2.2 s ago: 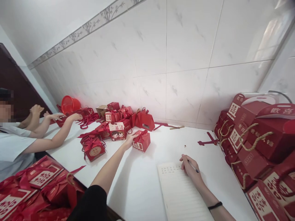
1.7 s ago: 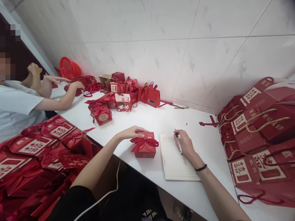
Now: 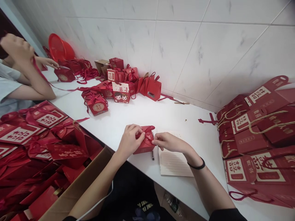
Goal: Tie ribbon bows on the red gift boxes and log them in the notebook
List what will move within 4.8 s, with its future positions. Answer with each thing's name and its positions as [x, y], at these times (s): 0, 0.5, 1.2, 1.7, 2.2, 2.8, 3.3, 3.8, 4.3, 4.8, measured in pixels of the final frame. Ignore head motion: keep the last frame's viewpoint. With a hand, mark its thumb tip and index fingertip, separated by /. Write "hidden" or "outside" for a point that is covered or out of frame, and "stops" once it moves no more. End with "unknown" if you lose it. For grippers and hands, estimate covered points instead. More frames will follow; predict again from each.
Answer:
left hand: [143, 133]/[143, 136] [144, 137]/[144, 135] [144, 137]/[145, 134] [135, 142]/[138, 137] [145, 139]/[146, 137] [146, 137]/[146, 139] stops
right hand: [152, 141]/[158, 147] [152, 144]/[158, 149] [159, 145]/[164, 148] [139, 148]/[137, 148] [143, 151]/[141, 153] [132, 163]/[136, 166] [160, 136]/[156, 133] [156, 132]/[152, 134] [154, 139]/[153, 140] [152, 133]/[151, 131]

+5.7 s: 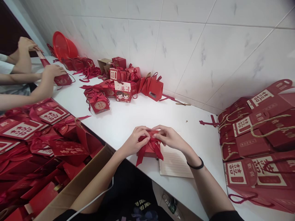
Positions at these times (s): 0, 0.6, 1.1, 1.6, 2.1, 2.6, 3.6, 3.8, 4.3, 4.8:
left hand: [149, 138]/[150, 141] [149, 138]/[150, 140] [149, 139]/[151, 137] [137, 141]/[138, 141] [141, 136]/[142, 138] [141, 137]/[137, 142] [149, 141]/[150, 142] [150, 141]/[151, 142] [138, 139]/[142, 137] [143, 136]/[142, 138]
right hand: [153, 135]/[150, 134] [157, 137]/[153, 135] [155, 135]/[152, 136] [152, 141]/[148, 138] [151, 142]/[148, 139] [154, 143]/[151, 138] [168, 157]/[175, 159] [169, 162]/[177, 164] [159, 136]/[163, 141] [159, 136]/[165, 143]

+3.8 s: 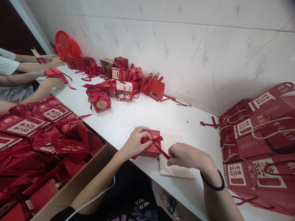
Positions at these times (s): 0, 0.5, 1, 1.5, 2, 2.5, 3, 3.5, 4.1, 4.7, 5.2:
left hand: [151, 141]/[151, 142] [139, 138]/[143, 136] [144, 135]/[143, 137] [145, 137]/[145, 136] [142, 136]/[145, 135] [143, 136]/[145, 137] [145, 139]/[147, 135] [145, 136]/[148, 134] [142, 138]/[146, 137] [143, 138]/[147, 134] [146, 142]/[146, 133]
right hand: [170, 162]/[178, 164] [160, 136]/[164, 141] [160, 136]/[166, 143] [160, 138]/[168, 144] [159, 139]/[168, 144] [153, 139]/[154, 136] [152, 137]/[151, 141] [153, 139]/[148, 136] [153, 139]/[149, 137] [153, 140]/[151, 140] [162, 132]/[164, 137]

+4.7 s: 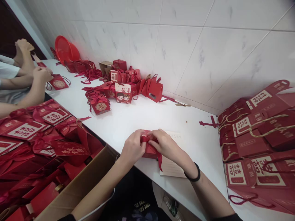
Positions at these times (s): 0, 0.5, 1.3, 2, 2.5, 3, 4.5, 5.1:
left hand: [142, 139]/[145, 135] [145, 142]/[144, 134] [141, 133]/[138, 140] [143, 137]/[138, 143] [149, 139]/[150, 139] stops
right hand: [152, 140]/[149, 141] [160, 132]/[162, 137] [161, 137]/[166, 147] [161, 136]/[167, 146] [148, 153]/[144, 153] [145, 151]/[143, 156] [144, 152]/[142, 157] [159, 138]/[155, 135]

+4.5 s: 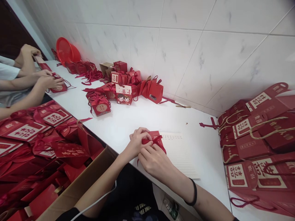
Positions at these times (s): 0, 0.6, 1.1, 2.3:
left hand: [150, 141]/[150, 142] [151, 142]/[152, 142] [148, 139]/[147, 138] [142, 138]/[140, 143]
right hand: [145, 154]/[143, 158] [160, 139]/[156, 137] [158, 138]/[163, 143] [158, 140]/[165, 143]

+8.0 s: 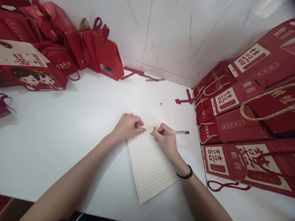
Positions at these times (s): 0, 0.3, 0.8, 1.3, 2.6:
pen with black ends: [171, 133] [172, 133] [172, 133] [178, 131] [163, 198]
left hand: [145, 130]/[141, 128] [145, 130]/[141, 128] [145, 130]/[141, 128] [144, 130]/[141, 129] [129, 119]/[131, 123]
right hand: [154, 128]/[161, 136] [155, 129]/[162, 137] [156, 129]/[163, 136] [165, 122]/[169, 131] [159, 187]/[164, 174]

